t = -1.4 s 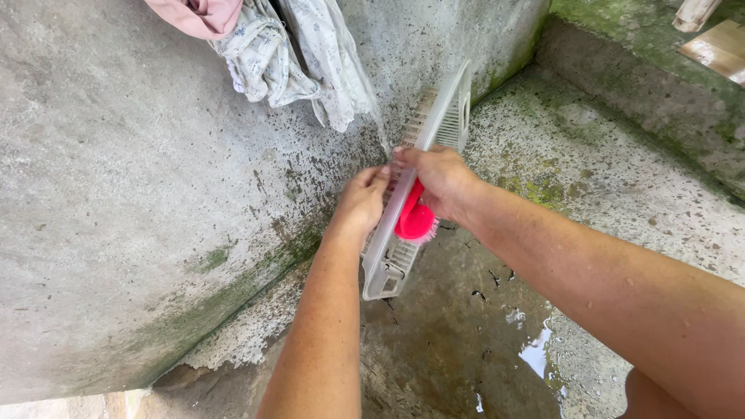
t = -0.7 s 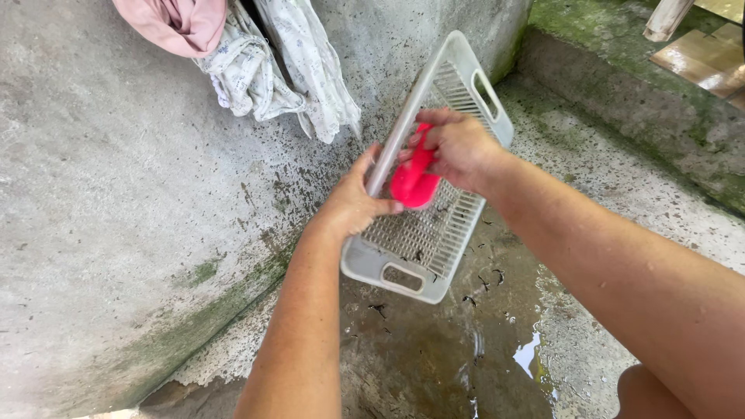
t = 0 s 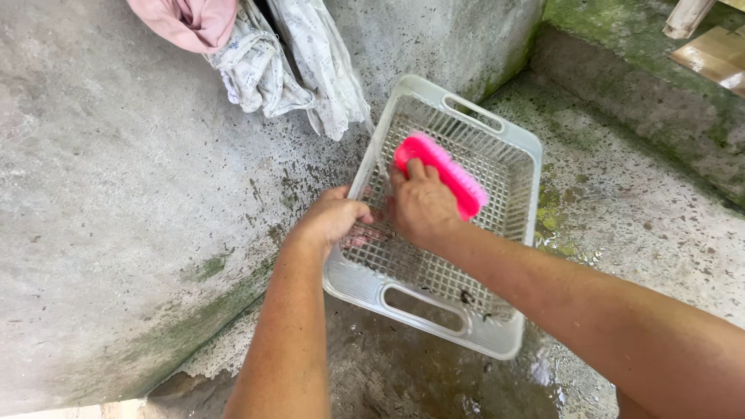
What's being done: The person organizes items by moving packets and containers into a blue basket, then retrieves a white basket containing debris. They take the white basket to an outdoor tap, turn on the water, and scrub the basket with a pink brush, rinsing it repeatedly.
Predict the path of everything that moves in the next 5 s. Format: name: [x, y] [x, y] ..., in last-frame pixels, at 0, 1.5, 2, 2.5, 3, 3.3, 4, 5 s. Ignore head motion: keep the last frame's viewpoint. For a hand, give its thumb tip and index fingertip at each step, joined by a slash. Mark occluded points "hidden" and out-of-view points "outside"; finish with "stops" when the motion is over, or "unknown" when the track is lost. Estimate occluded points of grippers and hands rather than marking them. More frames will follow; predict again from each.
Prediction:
white plastic basket: [440, 221] [472, 217] [504, 212] [465, 203] [446, 205] [443, 181] [442, 171] [424, 151]
pink scrub brush: [440, 176] [537, 101] [573, 134] [454, 152] [434, 182] [429, 161] [434, 152] [481, 145]
left hand: [367, 219]/[367, 201] [383, 159]/[328, 88] [431, 162]/[408, 173] [380, 156]/[380, 184] [369, 160]/[368, 191] [366, 139]/[366, 171] [372, 133]/[367, 160] [338, 132]/[347, 158]
right hand: [391, 212]/[395, 176] [460, 146]/[489, 134] [524, 151]/[556, 151] [440, 151]/[429, 139] [393, 180]/[400, 176] [392, 201]/[390, 182] [418, 176]/[417, 158] [461, 148]/[472, 118]

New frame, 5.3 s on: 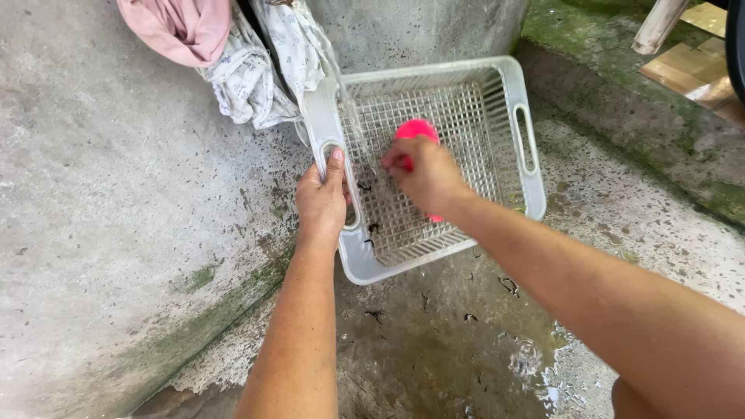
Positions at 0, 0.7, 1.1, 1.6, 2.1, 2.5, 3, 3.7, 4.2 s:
white plastic basket: [424, 166] [437, 162] [411, 169] [381, 195] [418, 198] [439, 199] [497, 242] [545, 243] [505, 230]
pink scrub brush: [423, 166] [437, 144] [543, 193] [455, 202] [424, 215] [518, 68] [586, 144] [600, 171] [564, 176]
left hand: [338, 151]/[348, 173] [356, 144]/[365, 165] [348, 147]/[349, 161] [371, 158]/[355, 174] [396, 153]/[376, 160] [368, 154]/[366, 161] [406, 196]/[372, 138] [408, 183]/[399, 176] [385, 175]/[380, 174]
right hand: [400, 173]/[388, 161] [406, 159]/[416, 151] [489, 180]/[501, 171] [419, 194]/[425, 194] [401, 188]/[399, 189] [446, 132]/[469, 68] [476, 130]/[503, 130] [548, 130]/[573, 137] [508, 129]/[535, 142]

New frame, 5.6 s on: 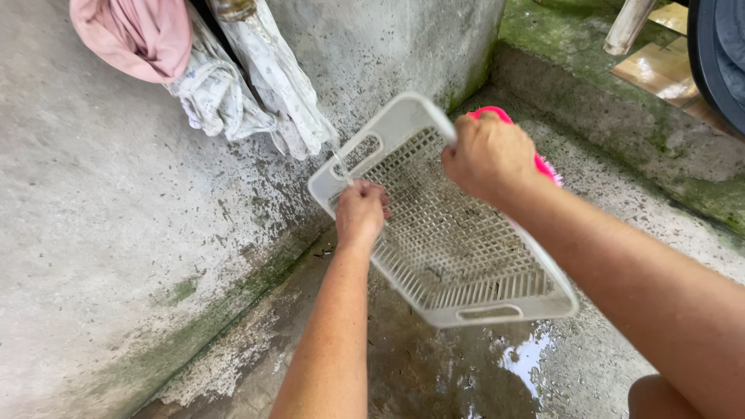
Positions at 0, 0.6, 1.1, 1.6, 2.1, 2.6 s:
white plastic basket: [448, 221] [388, 245] [356, 234] [343, 213] [346, 198] [336, 186]
pink scrub brush: [516, 145] [394, 184] [357, 108] outside outside outside
left hand: [381, 185]/[383, 191] [375, 193]/[384, 200] [347, 196]/[337, 181] [332, 166]/[320, 160] [330, 157]/[324, 164] [298, 155]/[296, 156]
right hand: [454, 149]/[469, 137] [374, 154]/[364, 149] [330, 53]/[321, 47] outside outside [340, 36]/outside

